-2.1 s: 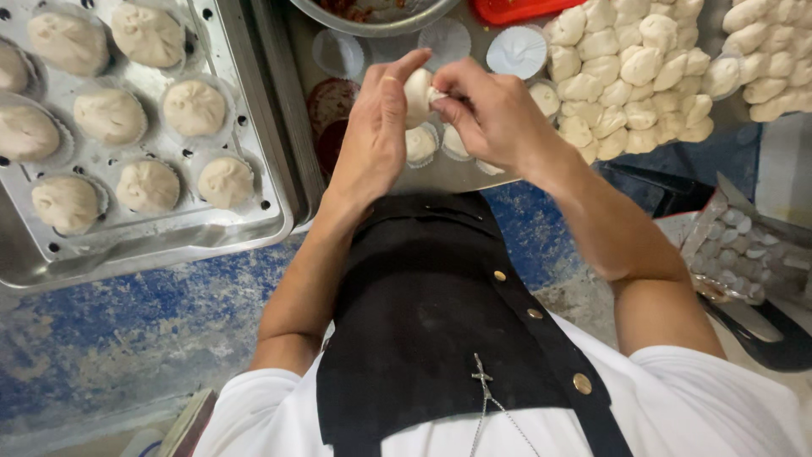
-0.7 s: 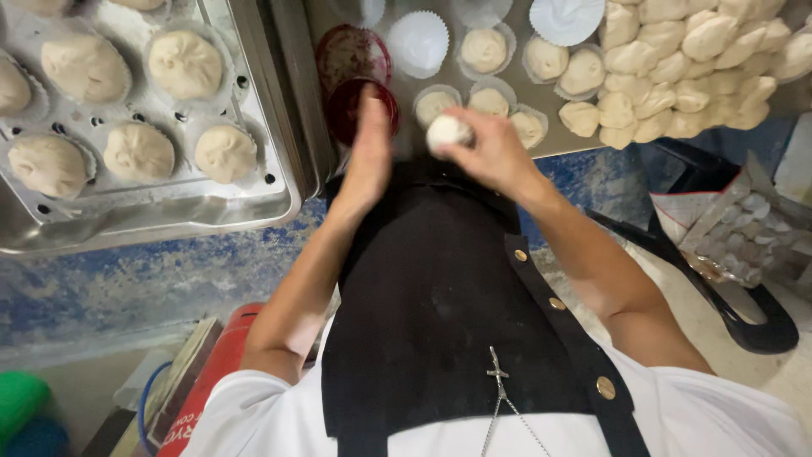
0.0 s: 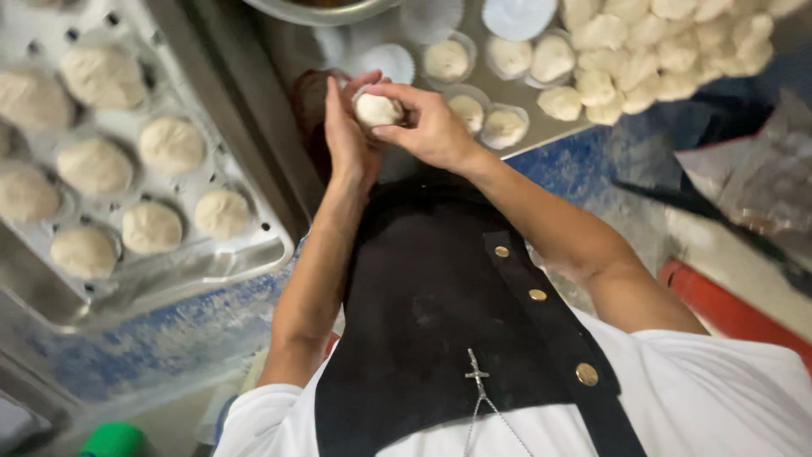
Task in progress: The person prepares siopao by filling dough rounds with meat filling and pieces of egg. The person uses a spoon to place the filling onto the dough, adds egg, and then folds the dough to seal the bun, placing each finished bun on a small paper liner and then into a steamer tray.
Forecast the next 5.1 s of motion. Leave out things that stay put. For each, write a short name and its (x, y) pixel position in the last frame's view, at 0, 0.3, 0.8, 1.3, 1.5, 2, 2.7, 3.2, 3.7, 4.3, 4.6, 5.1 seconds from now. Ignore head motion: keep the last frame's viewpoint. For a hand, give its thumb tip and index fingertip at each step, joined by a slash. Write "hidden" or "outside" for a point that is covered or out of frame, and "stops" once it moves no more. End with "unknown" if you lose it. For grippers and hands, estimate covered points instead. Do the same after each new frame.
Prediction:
filled white bun: (377, 109) (426, 114) (466, 70) stops
white bun dough: hidden hidden hidden (585, 80) (592, 77) (397, 140) (346, 149) (319, 87) (310, 46) (319, 52) (310, 45) (319, 55)
white paper liner: (368, 114) (415, 122) (460, 79) (471, 78) stops
left hand: (327, 83)/(370, 74) (355, 68)/(395, 64) (436, 88)/(443, 97) (442, 87)/(443, 92) (429, 65)/(450, 67) (336, 19)/outside (250, 103)/(326, 67) (307, 71)/(318, 62) (292, 28)/(304, 24) (303, 34)/(317, 30) (299, 33)/(309, 25) (307, 35)/(317, 25)
right hand: (375, 131)/(365, 90) (424, 128)/(428, 84) (449, 87)/(466, 56) (573, 88)/(589, 68) (594, 83)/(604, 68) (371, 30)/outside (370, 111)/(364, 99) outside outside outside outside outside

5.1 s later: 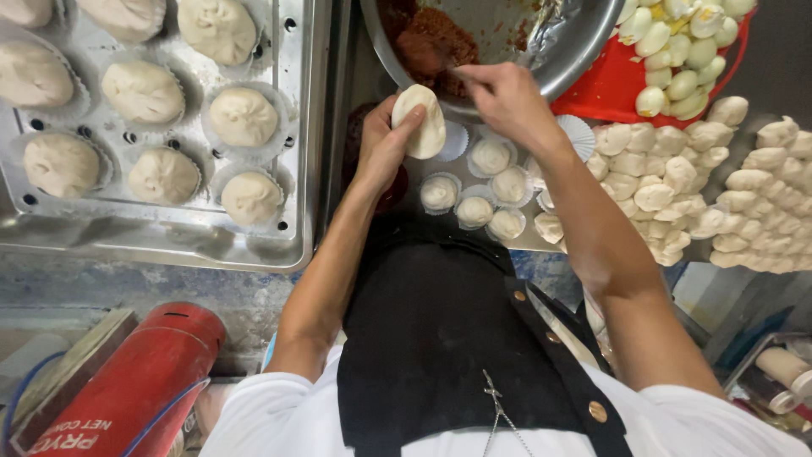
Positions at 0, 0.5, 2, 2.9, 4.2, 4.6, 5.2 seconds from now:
white bun dough: (419, 122) (419, 118) (432, 128) (424, 66) (450, 151) (453, 154) (485, 157)
metal spoon: (441, 63) (450, 71) (451, 86) hidden (492, 64) stops
left hand: (422, 106)/(426, 99) (419, 107)/(425, 98) (425, 127)/(433, 111) (416, 59)/(416, 39) (451, 140)/(457, 130) (458, 146)/(459, 135) (490, 151)/(492, 140)
right hand: (473, 80)/(457, 63) (474, 104)/(459, 86) (491, 114)/(469, 92) (499, 138)/(501, 100) (594, 68)/(602, 60) unknown

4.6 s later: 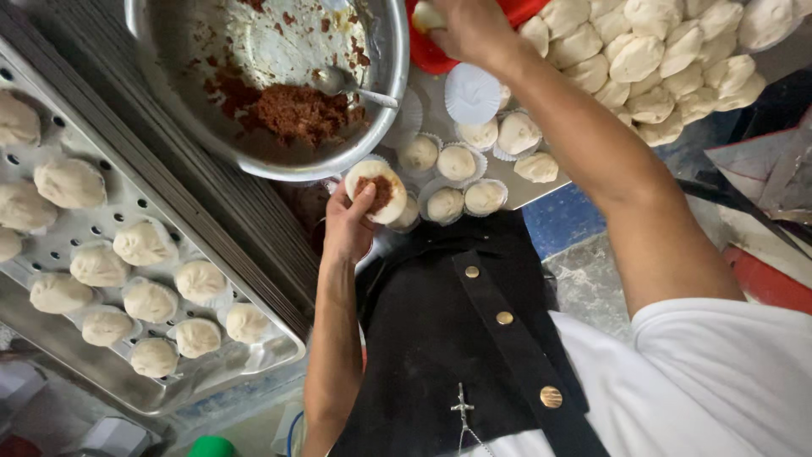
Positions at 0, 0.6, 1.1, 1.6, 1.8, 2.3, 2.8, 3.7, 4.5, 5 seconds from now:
white bun dough: (376, 192) (405, 175) (432, 115) (368, 156) (352, 181) (342, 222) (360, 232) (352, 212) (356, 210) (308, 264)
boiled egg wedge: hidden (449, 6) (455, 77) (366, 158) (360, 188) (345, 230) hidden hidden hidden hidden
left hand: (371, 185)/(374, 169) (402, 170)/(405, 154) (406, 113)/(424, 89) (358, 171)/(358, 128) (361, 197)/(343, 157) (348, 236)/(333, 197) (362, 237)/(353, 207) (339, 216)/(336, 177) (313, 220)/(325, 174) (292, 302)/(287, 234)

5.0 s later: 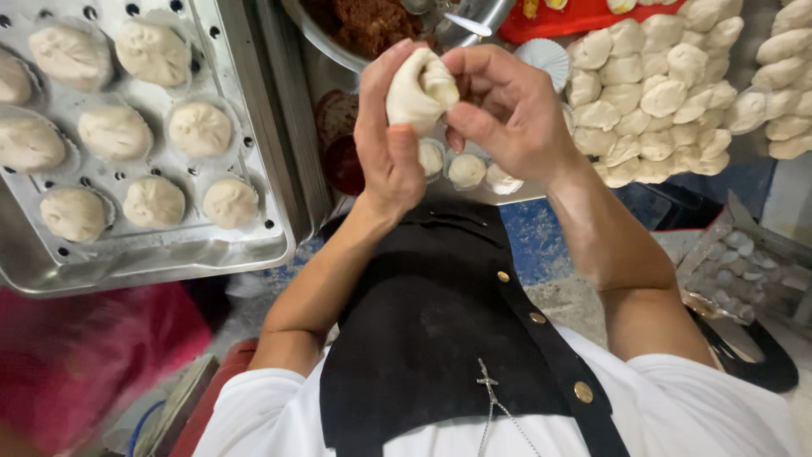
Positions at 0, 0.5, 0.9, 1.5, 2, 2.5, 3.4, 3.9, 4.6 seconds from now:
white bun dough: (420, 91) (429, 103) (422, 107) (425, 93) (428, 99) (432, 125) (404, 113) (451, 135) (531, 138)
white paper liner: (410, 89) (410, 89) (410, 89) (410, 89) (410, 89) (410, 89) (399, 116) (436, 138) (530, 142)
left hand: (399, 119)/(411, 47) (394, 107)/(440, 73) (377, 70)/(452, 73) (361, 50)/(439, 55) (389, 68)/(447, 74) (402, 96)/(440, 98) (361, 105)/(385, 101) (354, 87)/(381, 80) (354, 81)/(361, 68)
right hand: (452, 103)/(443, 80) (451, 107)/(451, 85) (443, 106)/(446, 94) (447, 89)/(457, 77) (438, 101)/(449, 85) (444, 132)/(448, 126) (413, 110)/(392, 88) (441, 156)/(447, 114) (521, 133)/(546, 115)

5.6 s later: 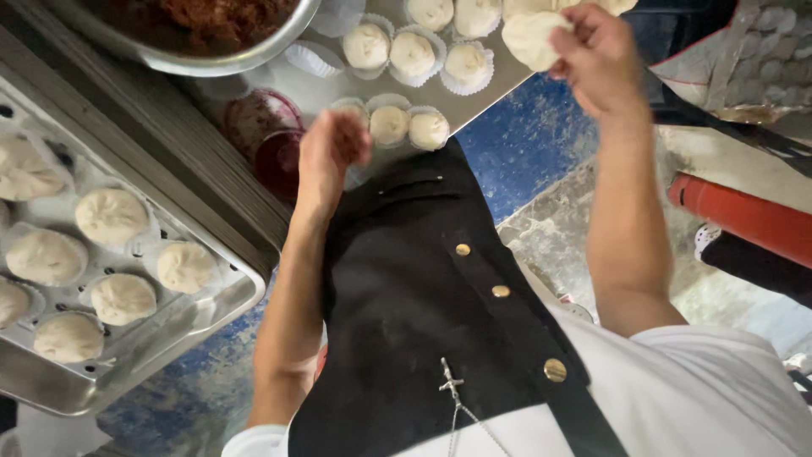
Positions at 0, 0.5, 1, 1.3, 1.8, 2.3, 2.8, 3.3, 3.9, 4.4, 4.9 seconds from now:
white dough round: (535, 38) (357, 123) (286, 149) (332, 159) (346, 135) (294, 119) (302, 78) (289, 98) (294, 105) (285, 88) (212, 29)
metal spoon: (263, 2) (263, 2) (263, 2) (263, 2) (263, 2) outside outside hidden hidden (221, 22) (227, 26)
left hand: (323, 117)/(357, 126) (263, 86)/outside (203, 99)/(276, 41) (211, 87)/(310, 31) (333, 126)/(353, 123) (281, 114)/(288, 96) (295, 76)/(302, 64) (277, 115)/(282, 90) (277, 112)/(283, 89) (260, 84)/(273, 63) (190, 51)/(196, 17)
right hand: (546, 36)/(548, 23) (331, 110)/(341, 39) unknown

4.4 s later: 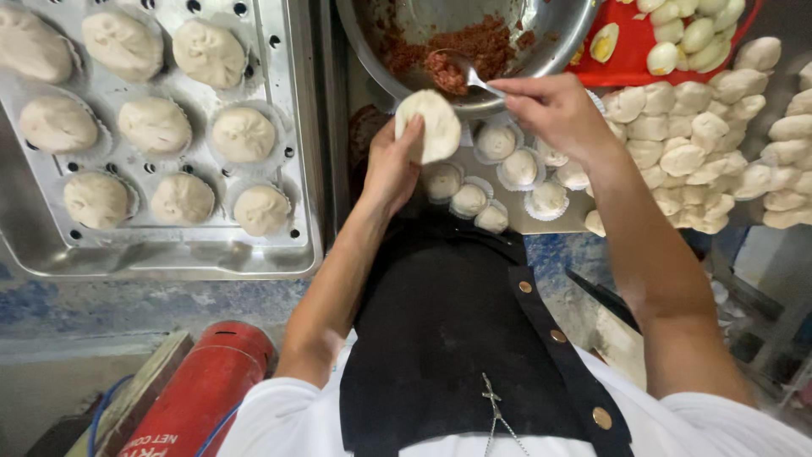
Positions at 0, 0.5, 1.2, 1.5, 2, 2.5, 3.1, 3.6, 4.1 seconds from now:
white dough round: (428, 127) (409, 53) (410, 109) (415, 101) (396, 61) (403, 68) (411, 76) (415, 86) (437, 86)
metal spoon: (466, 74) (471, 79) (419, 63) (475, 45) (464, 77) (466, 62) (450, 72) (485, 54) hidden
left hand: (416, 114)/(428, 103) (383, 56)/(400, 36) (397, 97)/(410, 86) (397, 89)/(412, 75) (382, 58)/(388, 38) (407, 72)/(394, 48) (414, 81)/(399, 54) (402, 83)/(405, 61) (433, 83)/(434, 64)
right hand: (508, 104)/(491, 87) (518, 124)/(511, 94) (449, 76)/(438, 66) (514, 82)/(499, 61) (500, 137)/(497, 103) (494, 135)/(493, 93) (485, 135)/(482, 96) (534, 80)/(531, 64) (601, 20)/(613, 3)

